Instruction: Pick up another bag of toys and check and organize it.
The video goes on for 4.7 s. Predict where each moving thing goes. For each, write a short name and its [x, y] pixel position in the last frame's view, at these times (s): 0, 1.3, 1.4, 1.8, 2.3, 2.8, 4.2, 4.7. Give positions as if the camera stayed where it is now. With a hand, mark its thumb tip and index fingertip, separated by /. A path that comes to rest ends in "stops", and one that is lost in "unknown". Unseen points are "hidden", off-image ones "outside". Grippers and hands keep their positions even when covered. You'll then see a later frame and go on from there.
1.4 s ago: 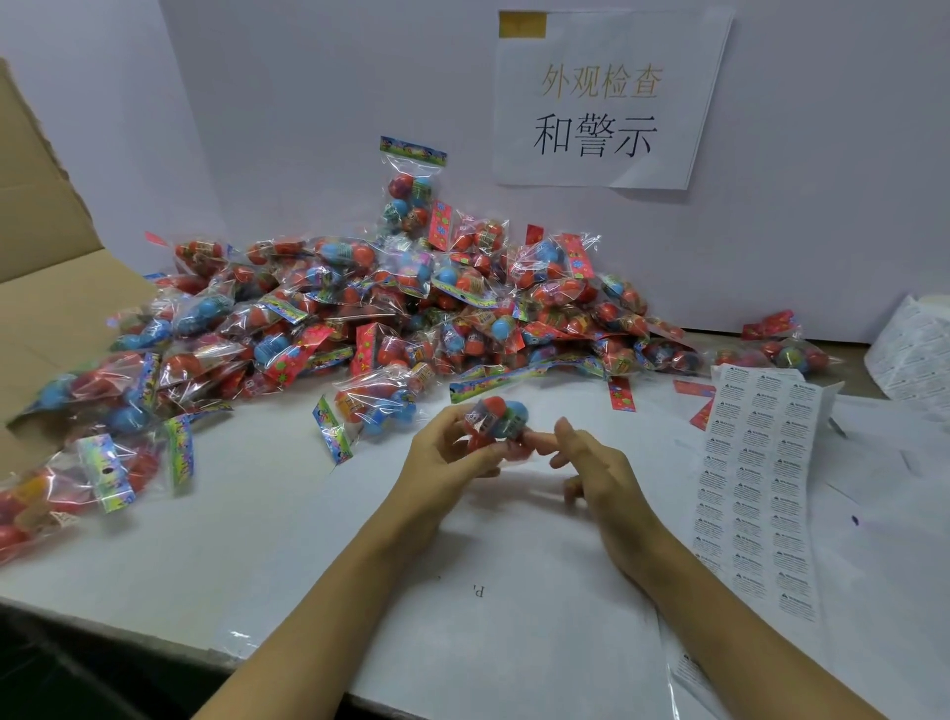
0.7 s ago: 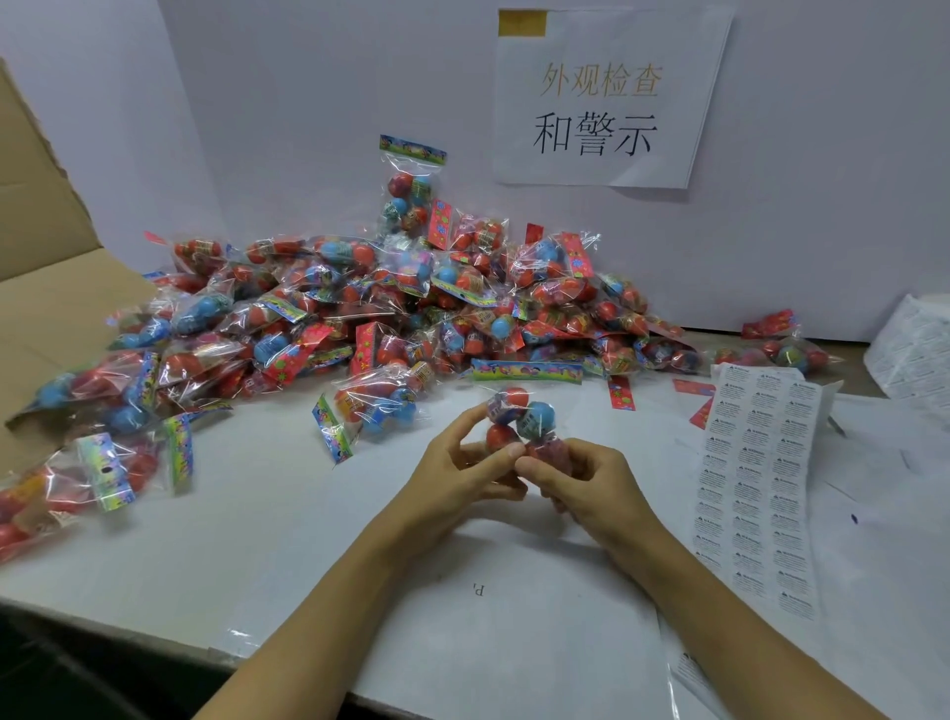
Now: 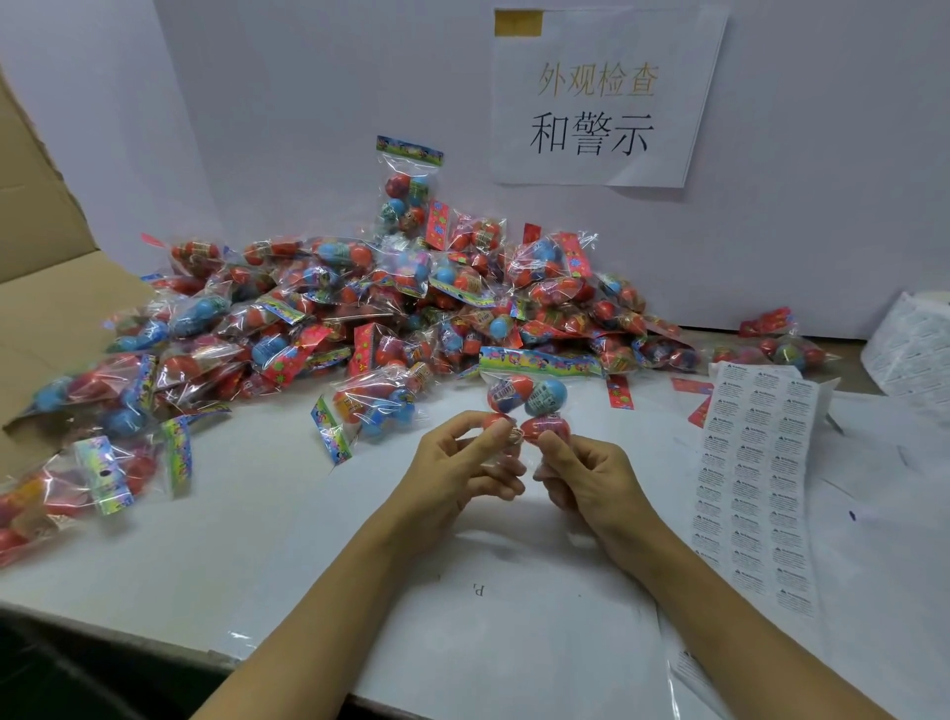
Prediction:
clear bag of mostly red toy eggs with blue-green header: [530, 410] [525, 409] [523, 410] [522, 408] [534, 420] [540, 416] [533, 441] [529, 475]
left hand: [516, 422]/[517, 433] [497, 409]/[518, 430] [495, 407]/[519, 427] [488, 408]/[515, 425] [506, 419]/[528, 442] [540, 444]/[534, 444] [550, 482]/[530, 455] [526, 439]/[525, 450]
right hand: [541, 431]/[531, 476] [563, 414]/[528, 459] [567, 411]/[530, 466] [560, 417]/[536, 449] [508, 463]/[521, 429] [540, 427]/[524, 433] [536, 431]/[536, 436] [535, 442]/[521, 440]

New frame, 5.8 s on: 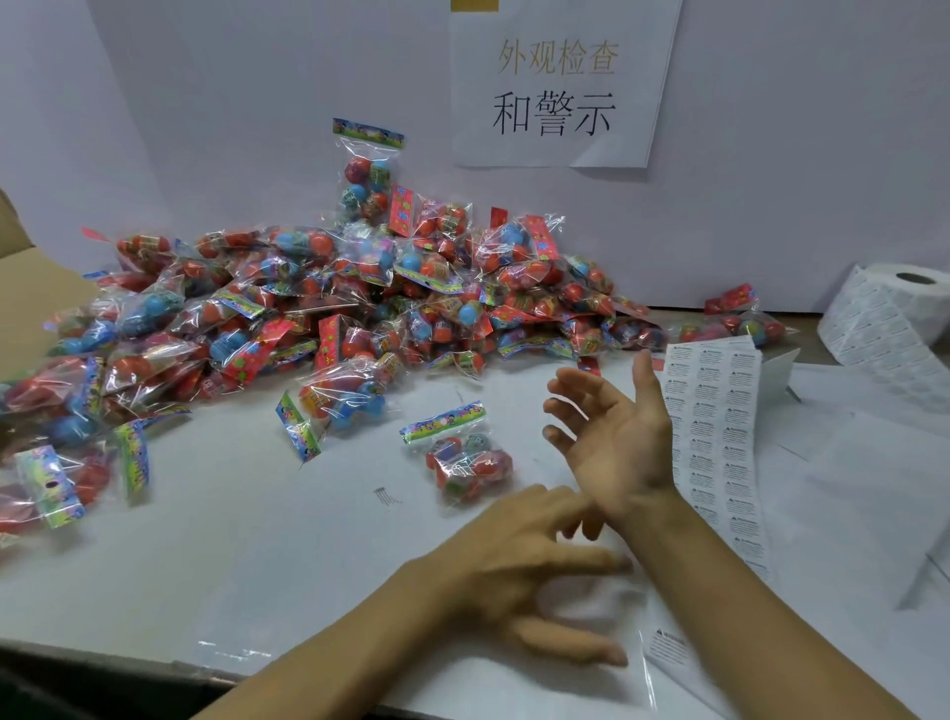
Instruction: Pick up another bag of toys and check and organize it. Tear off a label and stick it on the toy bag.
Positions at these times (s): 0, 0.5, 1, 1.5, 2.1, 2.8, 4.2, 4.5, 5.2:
clear bag of mostly red toy eggs with blue-green header: [462, 457] [462, 457] [462, 457] [462, 457] [462, 457] [462, 457] [462, 457] [434, 443] [523, 455]
long white strip of warning labels: [712, 445] [745, 411] [636, 390] [593, 400] [603, 394] [607, 400] [614, 389] [608, 400] [608, 400]
small white warning sticker: hidden hidden hidden hidden [537, 471] [541, 486] [533, 455] [555, 384] [611, 371]
left hand: [617, 628]/[624, 544] [633, 642]/[642, 584] [571, 509]/[547, 472] [549, 486]/[534, 409] [537, 487]/[523, 430] [539, 495]/[539, 422] [519, 445]/[515, 416] [466, 455]/[429, 407] [544, 462]/[487, 369]
right hand: [633, 349]/[556, 377] [703, 315]/[630, 327] [597, 406]/[582, 412] [571, 454]/[549, 438] [547, 468]/[549, 453] [544, 479]/[548, 487] [533, 457]/[536, 452] [543, 444]/[558, 386] [542, 458]/[612, 369]

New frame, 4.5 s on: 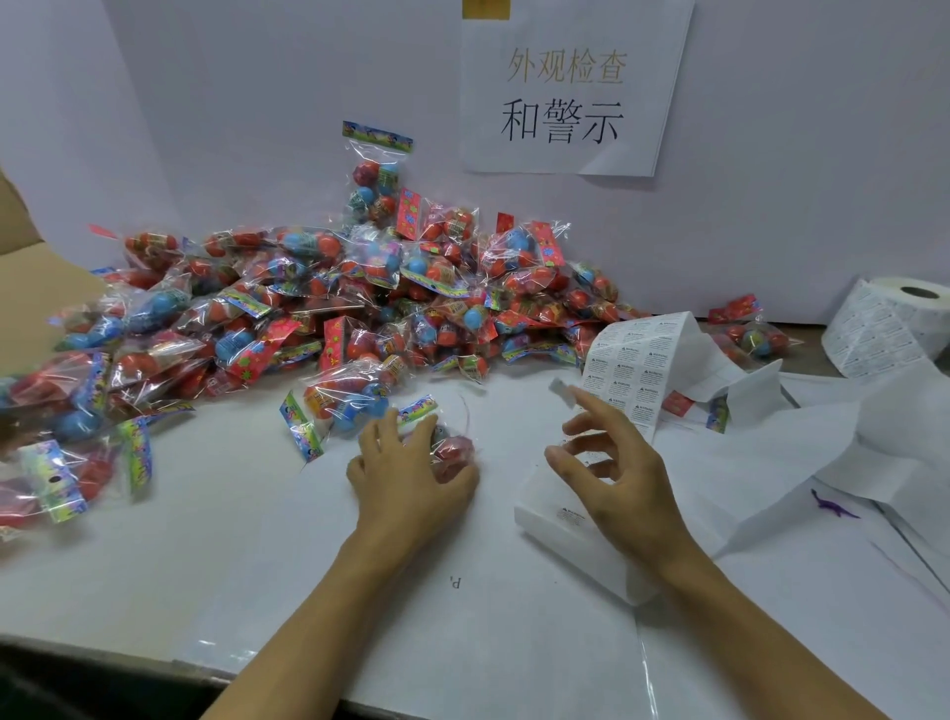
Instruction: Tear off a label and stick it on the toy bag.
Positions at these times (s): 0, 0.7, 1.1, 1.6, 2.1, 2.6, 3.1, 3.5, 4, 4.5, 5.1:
clear bag of mostly red toy eggs with blue-green header: [438, 447] [527, 460] [526, 486] [543, 459] [512, 427] [498, 421] [502, 424] [500, 425] [503, 427] [505, 428] [495, 424]
small white warning sticker: [561, 390] [617, 379] [603, 385] [645, 375] [596, 397] [538, 441] [531, 459] [529, 458] [531, 458] [529, 466] [520, 454]
left hand: [469, 459]/[433, 410] [549, 468]/[494, 374] [516, 443]/[530, 434] [555, 476]/[541, 442] [530, 466]/[518, 411] [513, 444]/[508, 407] [523, 448]/[512, 412] [529, 459]/[509, 409] [532, 463]/[514, 415] [526, 451]/[514, 415] [510, 443]/[510, 417]
right hand: [547, 450]/[564, 393] [546, 464]/[618, 376] [537, 469]/[603, 375] [559, 439]/[643, 367] [594, 410]/[599, 392] [548, 447]/[546, 430] [536, 460]/[564, 399] [535, 457]/[569, 396] [541, 444]/[564, 406] [537, 449]/[537, 451] [528, 461]/[533, 436]

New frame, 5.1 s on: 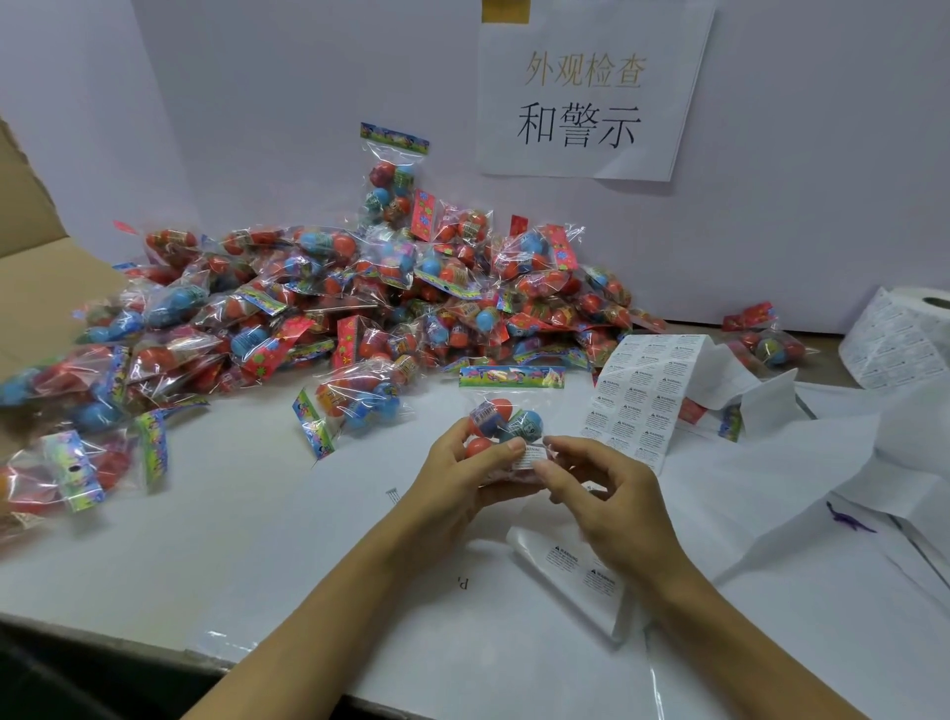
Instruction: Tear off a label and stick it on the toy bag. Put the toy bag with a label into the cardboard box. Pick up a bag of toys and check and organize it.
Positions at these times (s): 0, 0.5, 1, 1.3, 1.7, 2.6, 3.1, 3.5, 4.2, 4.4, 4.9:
clear bag of mostly red toy eggs with blue-green header: [506, 426] [512, 428] [517, 433] [511, 434] [503, 429] [572, 433] outside hidden hidden hidden hidden
small white warning sticker: [530, 457] [537, 463] [540, 470] [535, 474] [530, 465] [593, 476] hidden hidden hidden hidden hidden
clear bag of two blue and two red toy eggs with bent header: [350, 396] [350, 396] [350, 396] [350, 396] [350, 396] [350, 396] [350, 396] [350, 396] [350, 396] [350, 396] [373, 398]
left hand: [520, 446]/[520, 420] [531, 451]/[522, 414] [544, 476]/[527, 414] [536, 459]/[524, 424] [520, 450]/[518, 426] [570, 480]/[570, 429] unknown
right hand: [538, 464]/[544, 440] [549, 448]/[544, 447] [550, 451]/[546, 451] [548, 458]/[542, 455] [555, 463]/[539, 444] [595, 453]/[591, 435] outside outside [539, 471]/[534, 472] [536, 479]/[532, 481] [539, 476]/[536, 481]

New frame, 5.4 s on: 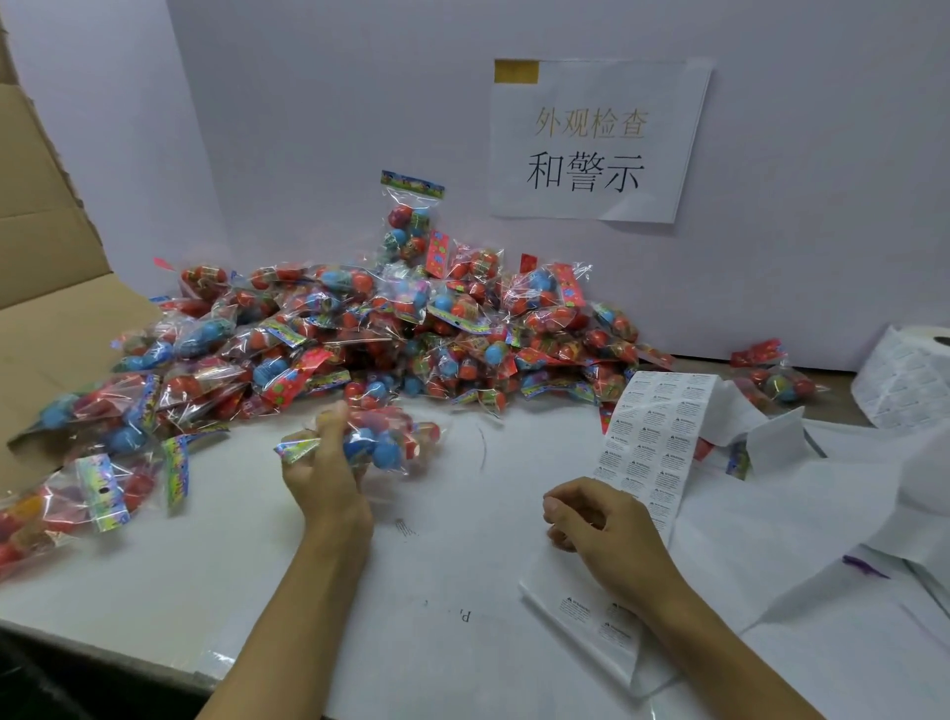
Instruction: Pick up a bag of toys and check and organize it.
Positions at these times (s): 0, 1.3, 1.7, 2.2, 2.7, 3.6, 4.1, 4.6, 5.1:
clear bag of two blue and two red toy eggs with bent header: [368, 444] [528, 514] [540, 517] [534, 512] [542, 495] [540, 458] [542, 456] [556, 449] [550, 451]
clear bag of red toy eggs with red header: [367, 395] [391, 433] stops
left hand: [343, 409]/[332, 420] [519, 478]/[523, 457] [541, 490]/[541, 491] [532, 496]/[536, 497] [540, 496]/[542, 482] [519, 462]/[508, 444] [514, 466]/[508, 456] [503, 477]/[500, 460] [520, 478]/[507, 469]
right hand: [547, 503]/[543, 507] [545, 485]/[534, 502] [554, 483]/[550, 496] [550, 480]/[540, 500] [571, 460]/[560, 471] [572, 478]/[558, 463] [573, 476]/[561, 460] [587, 465]/[577, 453] [565, 475]/[576, 461]

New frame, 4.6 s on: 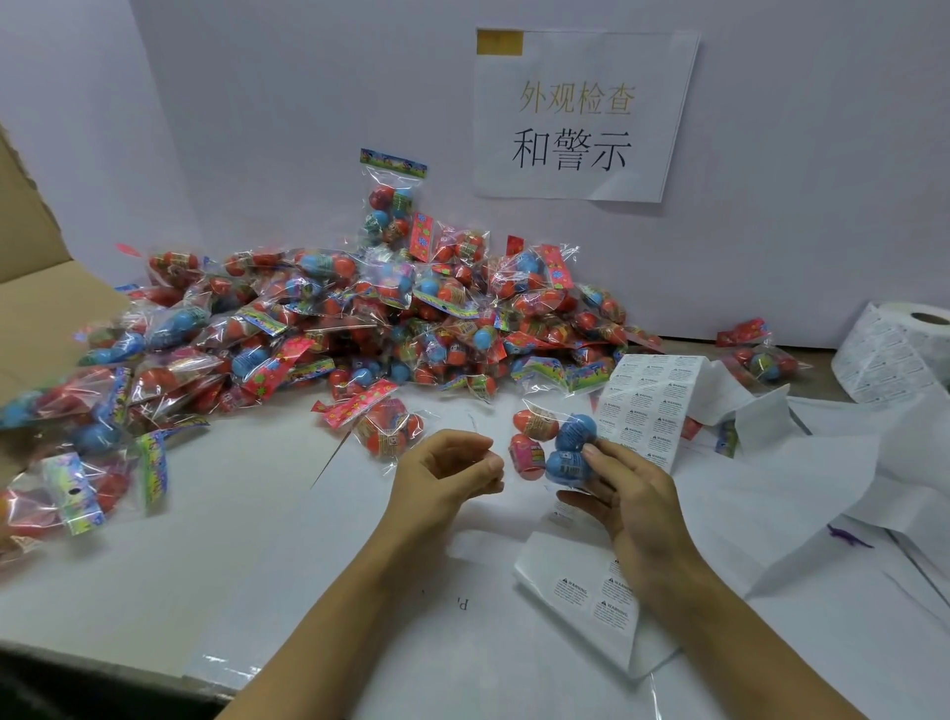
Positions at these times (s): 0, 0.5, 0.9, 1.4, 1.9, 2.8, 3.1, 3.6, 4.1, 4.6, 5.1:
clear bag of two blue and two red toy eggs with bent header: [552, 434] [546, 436] [536, 440] [537, 439] [540, 438] [527, 446] [526, 454] [521, 449] [527, 445] [493, 477] [516, 529]
left hand: [496, 463]/[494, 447] [514, 464]/[501, 455] [518, 474]/[500, 453] [541, 478]/[541, 485] [537, 478]/[538, 482] [518, 470]/[544, 481] [513, 489]/[545, 493] [490, 524]/[543, 501] [483, 428]/[523, 473] [479, 441]/[488, 447] [516, 472]/[512, 460]
right hand: [581, 449]/[570, 436] [559, 459]/[570, 445] [566, 457]/[565, 453] [572, 449]/[555, 452] [545, 465]/[533, 471] [555, 471]/[533, 501] [570, 479]/[535, 508] [569, 481]/[533, 504] [555, 490]/[523, 502] [534, 514]/[519, 548] [523, 503]/[514, 508]

